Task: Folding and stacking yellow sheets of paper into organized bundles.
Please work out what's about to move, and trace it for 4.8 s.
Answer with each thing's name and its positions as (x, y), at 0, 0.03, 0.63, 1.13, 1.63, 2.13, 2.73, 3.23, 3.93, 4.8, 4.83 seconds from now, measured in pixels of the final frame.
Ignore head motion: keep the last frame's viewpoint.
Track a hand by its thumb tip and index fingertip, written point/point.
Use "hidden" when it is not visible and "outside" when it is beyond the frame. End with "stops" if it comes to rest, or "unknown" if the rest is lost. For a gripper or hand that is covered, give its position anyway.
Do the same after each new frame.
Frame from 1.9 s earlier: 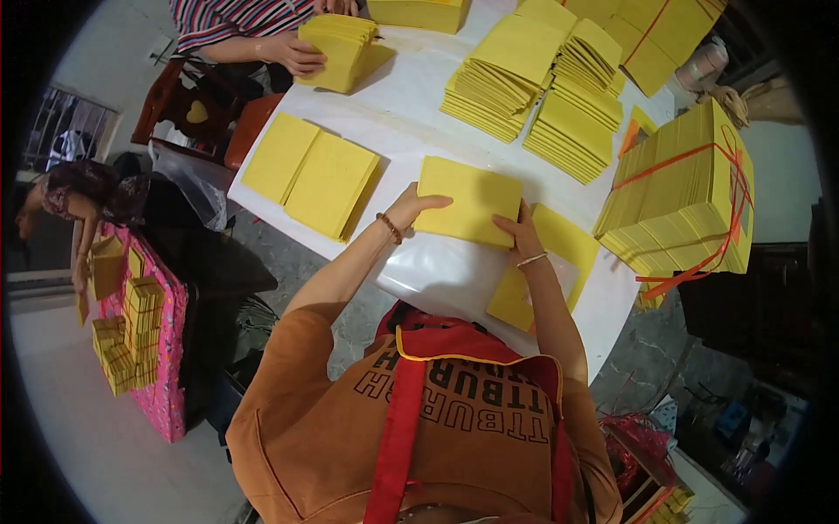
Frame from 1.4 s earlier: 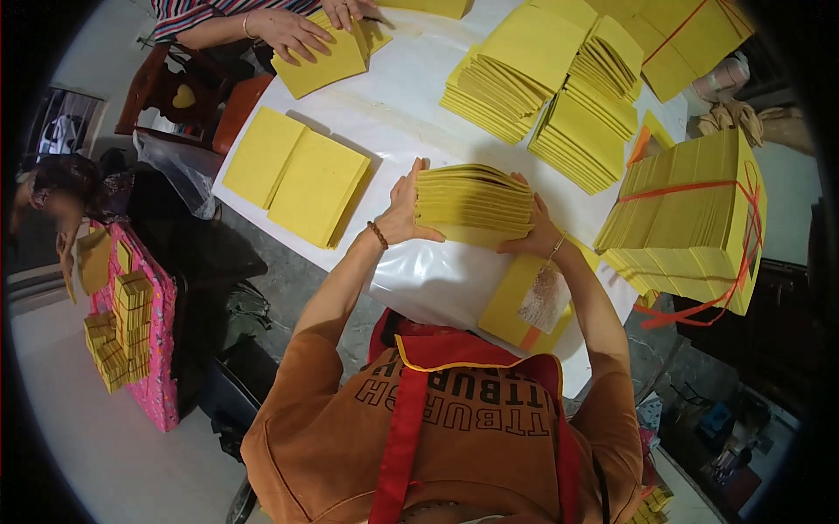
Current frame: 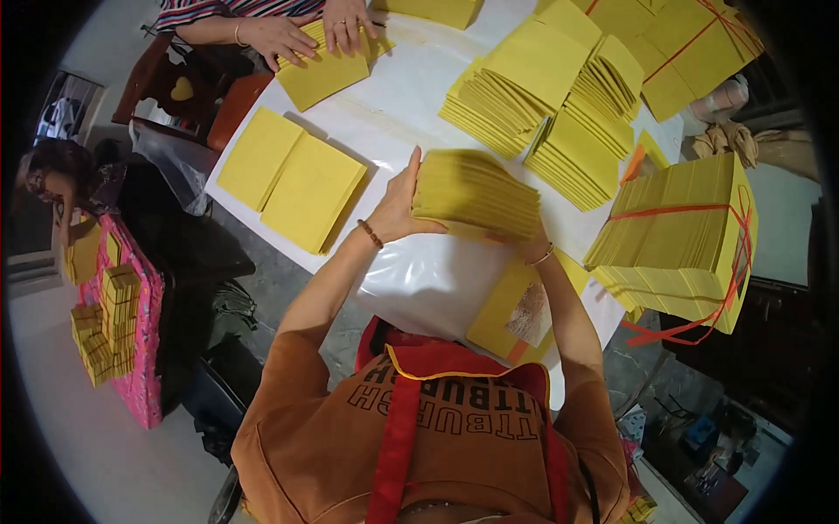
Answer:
thick stack of folded yellow paper: (476, 195) (474, 197) (482, 197) (473, 208) (478, 204) (517, 226) (531, 290) (540, 311) (542, 293) (599, 183) (601, 179)
left hand: (445, 234)/(417, 148) (445, 233)/(420, 152) (446, 233)/(432, 145) (438, 243)/(434, 147) (455, 241)/(438, 160) (489, 241)/(481, 192) (521, 299)/(521, 254) (538, 331)/(535, 280) (542, 296)/(531, 234) (591, 163)/(567, 131) (593, 157)/(570, 127)
right hand: (488, 236)/(494, 200) (485, 237)/(492, 200) (500, 252)/(506, 201) (474, 240)/(512, 171) (467, 247)/(493, 187) (531, 242)/(506, 214) (531, 277)/(504, 247) (542, 294)/(521, 262) (553, 294)/(530, 263) (638, 222)/(609, 198) (640, 217)/(613, 193)

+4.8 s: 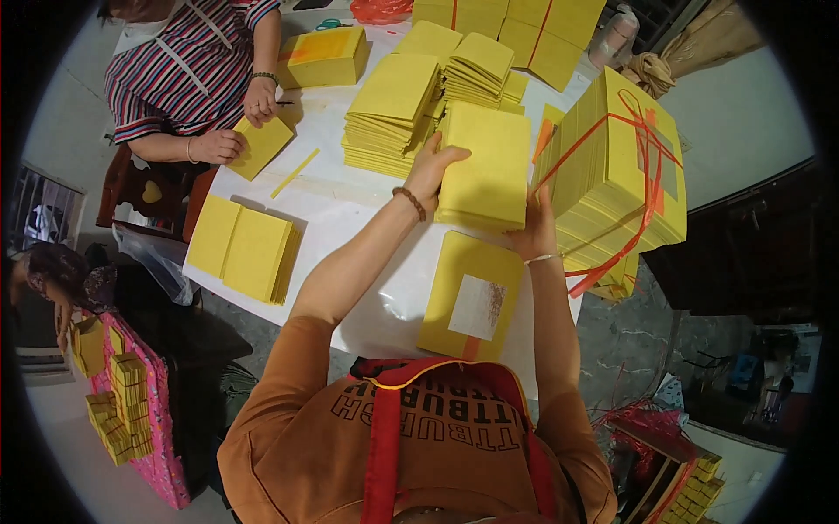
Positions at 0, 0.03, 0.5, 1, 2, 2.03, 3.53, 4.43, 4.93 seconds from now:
thick stack of folded yellow paper: (484, 165) (484, 160) (474, 120) (465, 121) (466, 120) (468, 121) (449, 162) hidden hidden
left hand: (465, 150)/(449, 135) (466, 145)/(451, 130) (421, 124)/(445, 125) (437, 145)/(422, 137) (445, 191)/(415, 163) (445, 198)/(415, 170) (426, 292)/(431, 271) (450, 348)/(450, 341) (449, 338)/(445, 336)
right hand: (537, 183)/(506, 175) (536, 178)/(508, 169) (498, 135)/(492, 127) (480, 136)/(485, 128) (492, 141)/(493, 137) (494, 147)/(498, 141) (523, 305)/(522, 293) (496, 327)/(491, 321) (503, 325)/(492, 321)

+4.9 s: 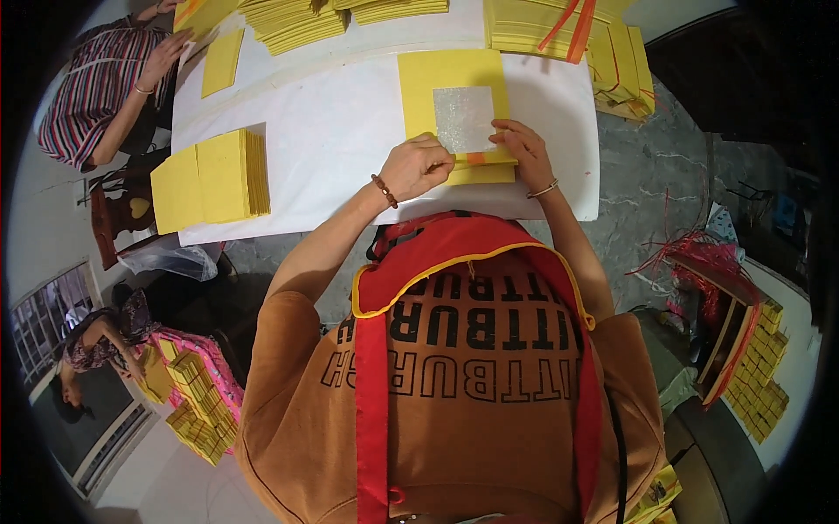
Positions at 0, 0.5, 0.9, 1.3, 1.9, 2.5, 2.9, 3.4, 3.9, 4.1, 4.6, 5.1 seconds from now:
thin bundle of yellow sheets: (456, 111) (455, 109) (454, 107) (456, 110) (455, 108) (454, 106) (454, 105) (457, 119) (464, 132) (466, 123) (462, 120) (461, 118)
left hand: (447, 167)/(444, 168) (442, 156)/(443, 160) (441, 156)/(442, 160) (450, 172)/(452, 161) (449, 192)/(468, 163) (446, 191)/(468, 162) (443, 160)/(443, 152) (410, 151)/(429, 130) (413, 154)/(414, 148) (422, 132)/(414, 132) (421, 129)/(411, 130) (441, 119)/(426, 91)
right hand: (508, 136)/(494, 138) (495, 173)/(492, 138) (500, 166)/(490, 136) (499, 163)/(490, 140) (501, 147)/(494, 142) (503, 147)/(494, 140) (498, 152)/(493, 132) (503, 150)/(497, 138) (497, 166)/(489, 156) (499, 149)/(497, 129) (493, 145)/(503, 123) (490, 143)/(502, 120)

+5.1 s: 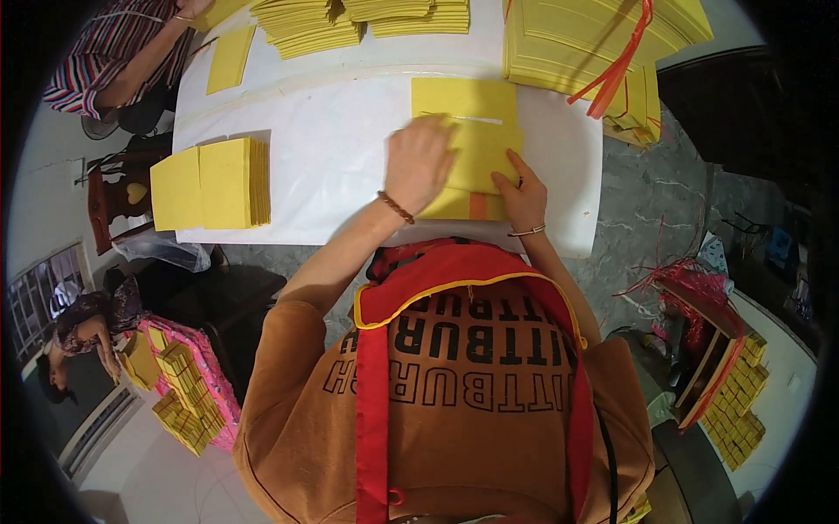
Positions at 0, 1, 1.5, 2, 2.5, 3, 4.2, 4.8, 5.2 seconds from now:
thin bundle of yellow sheets: (471, 155) (469, 151) (442, 119) (351, 114) (345, 110) (338, 113) stops
thin bundle of yellow sheets: hidden hidden hidden hidden (465, 144) (466, 145) (465, 144) (465, 176) (465, 157)
left hand: (450, 150)/(438, 120) (462, 192)/(475, 163) (424, 142)/(435, 116) (368, 141)/(360, 112) (382, 138)/(375, 118) (456, 206)/(455, 196) (437, 215)/(453, 176) (419, 215)/(434, 202) (429, 159)/(421, 159)
right hand: (495, 175)/(509, 152) (472, 214)/(483, 178) (558, 171)/(545, 155) (532, 182)/(527, 167) (499, 183)/(499, 175) (508, 177)/(501, 179) (496, 186)/(498, 171) (499, 216)/(493, 202) (500, 178)/(509, 159)

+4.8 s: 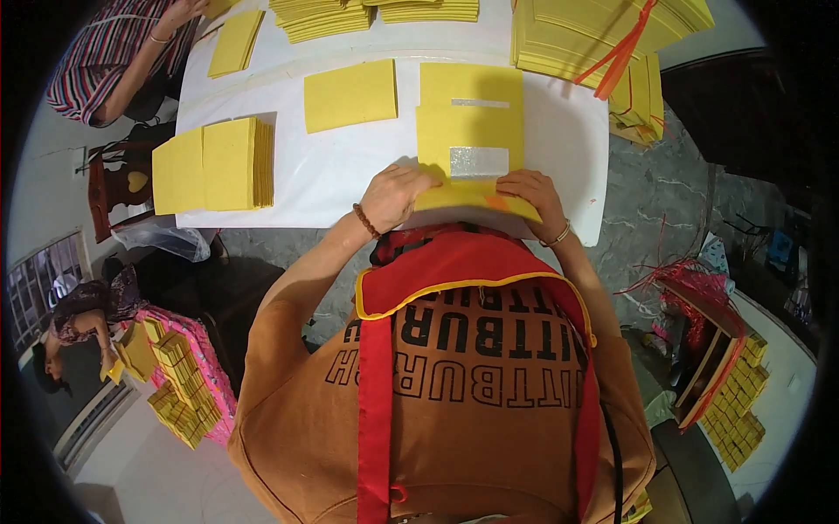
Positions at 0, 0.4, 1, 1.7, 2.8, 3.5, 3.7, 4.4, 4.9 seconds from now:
thin bundle of yellow sheets: (473, 160) (473, 142) (471, 140) (471, 141) (385, 92) (354, 97) (357, 95) (347, 93) (347, 93)
left hand: (427, 197)/(441, 184) (437, 143)/(429, 143) (436, 138)/(432, 141) (485, 165)/(490, 136) (385, 118)/(397, 79) (357, 133)/(376, 93) (358, 131)/(376, 92) (467, 189)/(469, 180) (464, 167)/(462, 165)
right hand: (507, 200)/(501, 186) (507, 163)/(516, 145) (503, 156)/(514, 132) (499, 157)/(510, 133) (531, 174)/(530, 152) (516, 175)/(513, 162) (508, 162)/(504, 153) (517, 153)/(505, 152) (514, 158)/(505, 152)

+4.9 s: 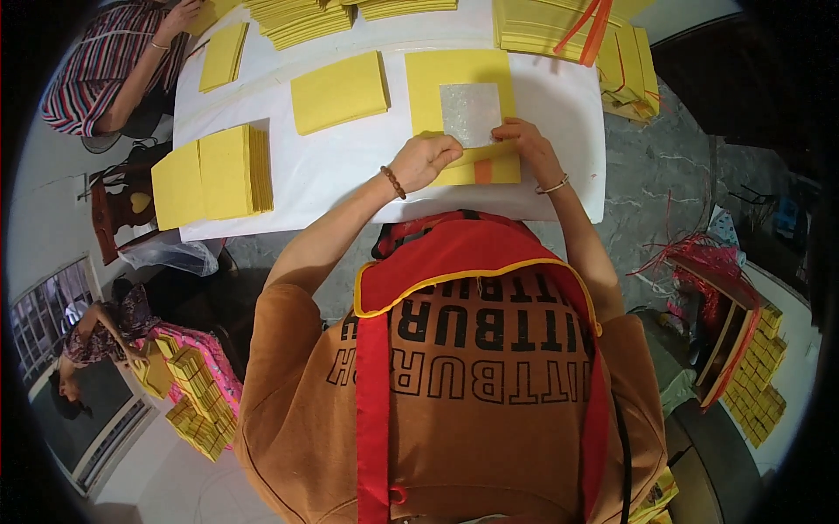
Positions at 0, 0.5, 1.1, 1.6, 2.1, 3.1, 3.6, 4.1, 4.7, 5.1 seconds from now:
thin bundle of yellow sheets: (461, 111) (464, 111) (469, 130) (466, 123) (464, 123) (463, 124) (464, 121) (331, 85) (342, 84) (339, 82)
left hand: (459, 153)/(457, 152) (421, 148)/(440, 132) (431, 142)/(422, 143) (431, 124)/(425, 131) (430, 122)/(416, 107) (468, 159)/(475, 124) (470, 143)/(481, 112) (335, 104)/(347, 73) (343, 123)/(362, 81) (450, 171)/(463, 145)
right hand: (509, 140)/(499, 135) (505, 147)/(501, 132) (501, 155)/(500, 138) (498, 139)/(508, 112) (497, 134)/(507, 110) (484, 176)/(491, 139) (535, 139)/(549, 110) (516, 151)/(515, 123) (504, 151)/(501, 142) (500, 153)/(497, 147)

